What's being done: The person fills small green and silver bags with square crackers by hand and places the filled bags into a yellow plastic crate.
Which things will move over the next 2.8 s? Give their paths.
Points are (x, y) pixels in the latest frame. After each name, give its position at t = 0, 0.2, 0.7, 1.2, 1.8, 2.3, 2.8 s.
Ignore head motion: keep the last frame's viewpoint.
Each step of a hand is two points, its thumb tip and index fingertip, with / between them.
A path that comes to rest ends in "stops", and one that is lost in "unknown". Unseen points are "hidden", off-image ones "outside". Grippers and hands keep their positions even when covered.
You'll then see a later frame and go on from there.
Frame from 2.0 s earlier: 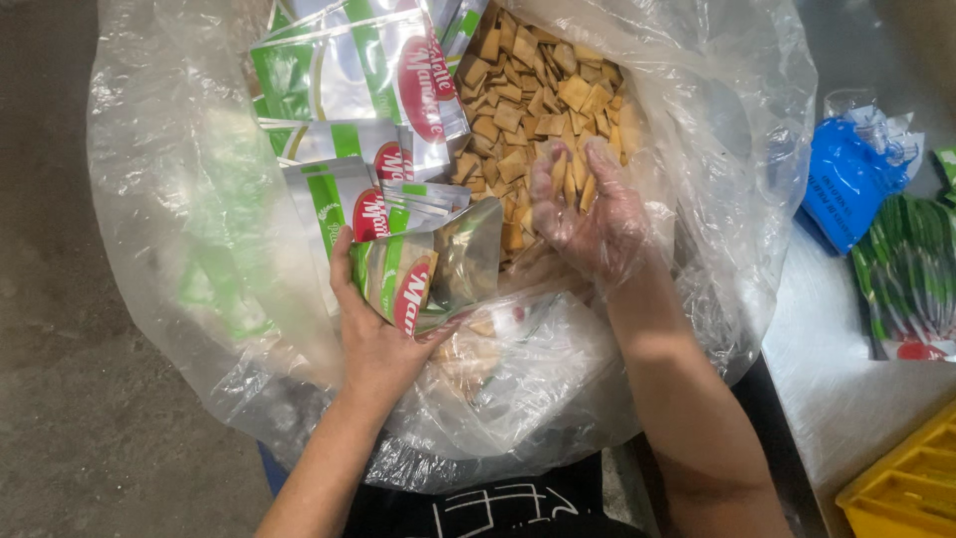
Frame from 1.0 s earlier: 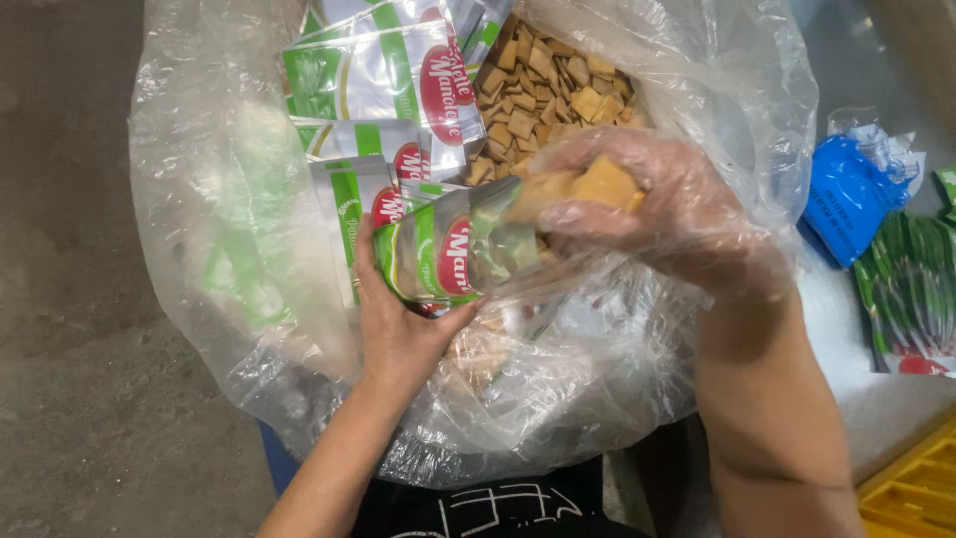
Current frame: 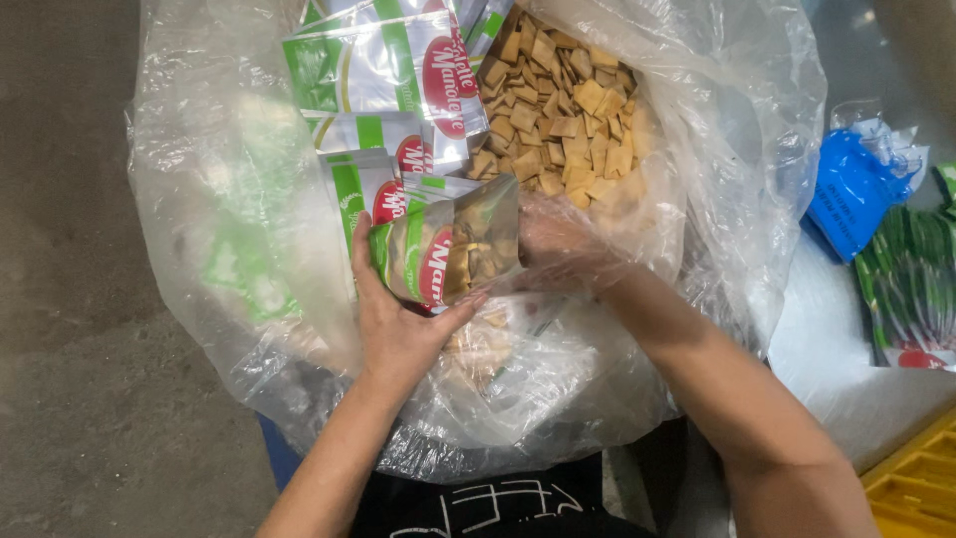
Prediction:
handful of square crackers: hidden hidden hidden (574, 176) (570, 195) (571, 202) (580, 193)
right hand: (487, 300)/(478, 211) (503, 275)/(487, 212) (504, 257)/(486, 231) (584, 140)/(560, 149) (624, 139)/(552, 147) (625, 144)/(554, 152) (628, 137)/(567, 139)

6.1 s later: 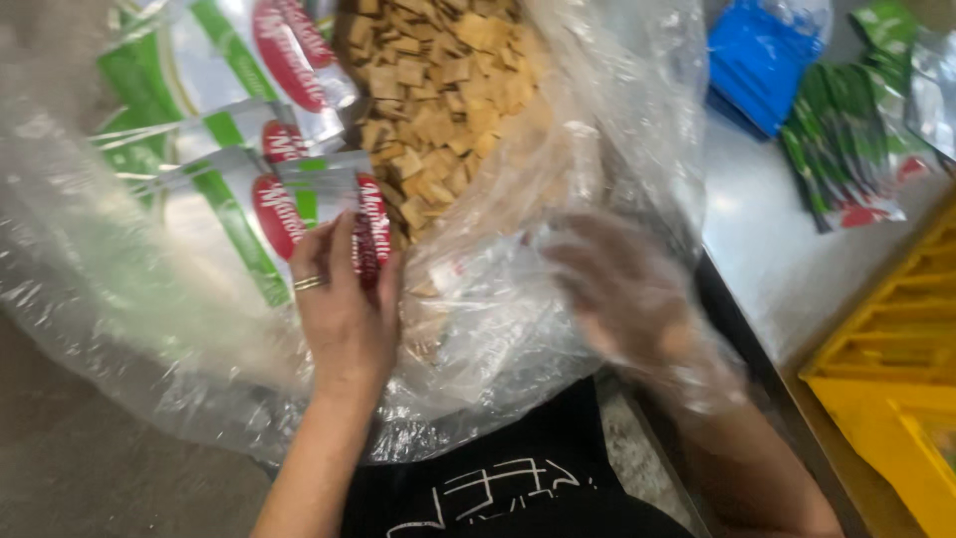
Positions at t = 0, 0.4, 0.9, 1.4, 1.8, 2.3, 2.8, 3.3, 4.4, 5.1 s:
green and silver bag: (227, 227) (213, 222) (221, 219) (255, 225) (277, 219) (312, 217) (330, 212) (360, 230) (414, 275) (406, 292)
left hand: (390, 253)/(345, 213) (324, 248)/(271, 215) (287, 261)/(258, 225) (324, 260)/(308, 249) (353, 266)/(330, 265) (367, 263)/(354, 226) (386, 272)/(384, 206) (447, 316)/(459, 251) (391, 351)/(306, 206) (403, 361)/(327, 220)
right hand: (565, 281)/(576, 237) (430, 273)/(414, 248) (436, 269)/(424, 245) (396, 278)/(377, 251) (350, 258)/(345, 234) (386, 224)/(404, 211) (395, 279)/(373, 264) (373, 314)/(335, 270) (443, 254)/(384, 230) (472, 326)/(450, 294)

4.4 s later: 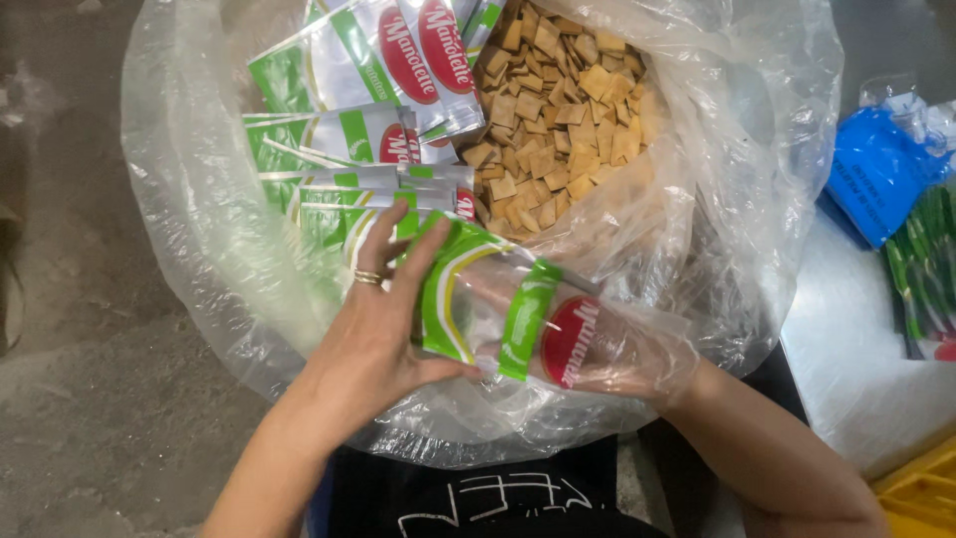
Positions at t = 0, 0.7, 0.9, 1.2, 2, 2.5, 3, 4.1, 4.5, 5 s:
green and silver bag: (508, 306) (489, 319) (444, 265) (430, 266) (422, 267) (424, 269) (422, 272) (423, 271) (433, 236) (425, 249)
handful of square crackers: hidden hidden hidden hidden (483, 178) (525, 143) (539, 123) (550, 133) (531, 121) hidden
left hand: (468, 370)/(435, 227) (474, 382)/(441, 240) (471, 330)/(380, 216) (459, 321)/(353, 220) (454, 317)/(348, 217) (453, 317)/(350, 219) (449, 317)/(347, 223) (458, 317)/(344, 218) (469, 297)/(352, 203) (462, 299)/(344, 210)
right hand: (543, 295)/(485, 259) (541, 365)/(523, 329) (548, 225)/(527, 234) (464, 202)/(467, 97) (478, 200)/(472, 162) (549, 105)/(515, 116) (586, 76)/(533, 86) (568, 78)/(530, 114) (586, 50)/(539, 72) (466, 182)/(477, 130)

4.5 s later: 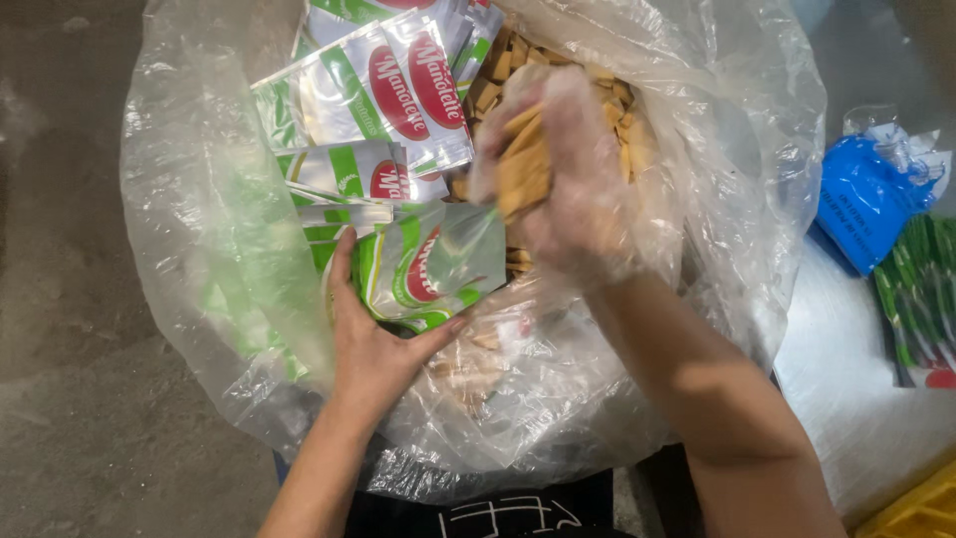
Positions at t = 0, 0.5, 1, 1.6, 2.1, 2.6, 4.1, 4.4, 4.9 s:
green and silver bag: (426, 265) (417, 277) (416, 278) (416, 283) (414, 289) (412, 291) (425, 270) stops
handful of square crackers: hidden hidden hidden (502, 207) (539, 178) (528, 167) hidden hidden hidden
left hand: (462, 324)/(344, 233) (455, 328)/(336, 239) (450, 326)/(335, 240) (447, 327)/(334, 243) (445, 330)/(333, 245) (444, 330)/(330, 247) (460, 324)/(342, 239) (458, 328)/(330, 244) (455, 327)/(325, 250)
right hand: (577, 95)/(531, 113) (458, 208)/(469, 157) (481, 293)/(475, 231) (485, 226)/(479, 205) (544, 125)/(507, 148) (567, 111)/(512, 134) (479, 164)/(479, 158) (501, 259)/(495, 226) (491, 168)/(473, 149)

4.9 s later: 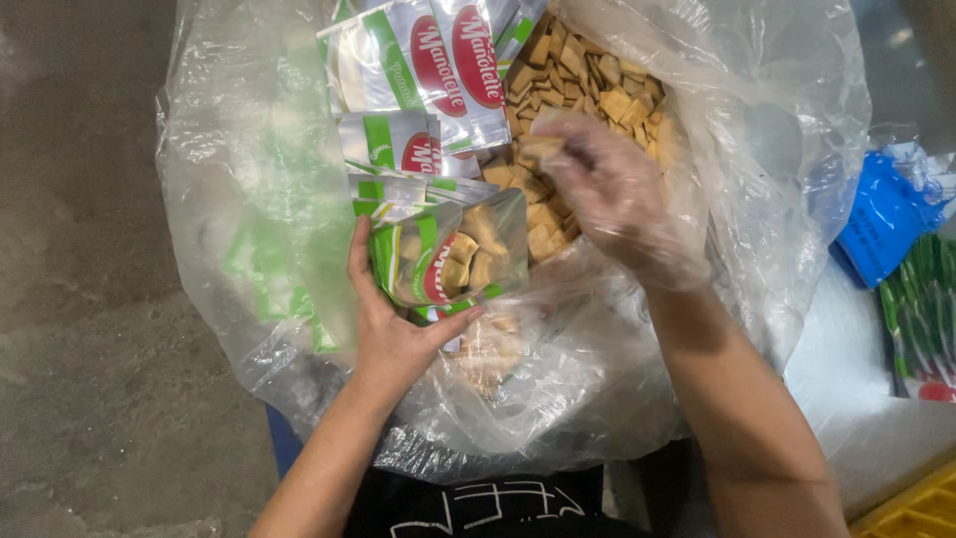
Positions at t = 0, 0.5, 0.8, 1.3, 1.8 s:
handful of square crackers: hidden hidden hidden (528, 198) (565, 181)
right hand: (545, 155)/(527, 133) (477, 268)/(459, 198) (475, 256)/(472, 228) (499, 204)/(502, 197) (590, 133)/(543, 157)

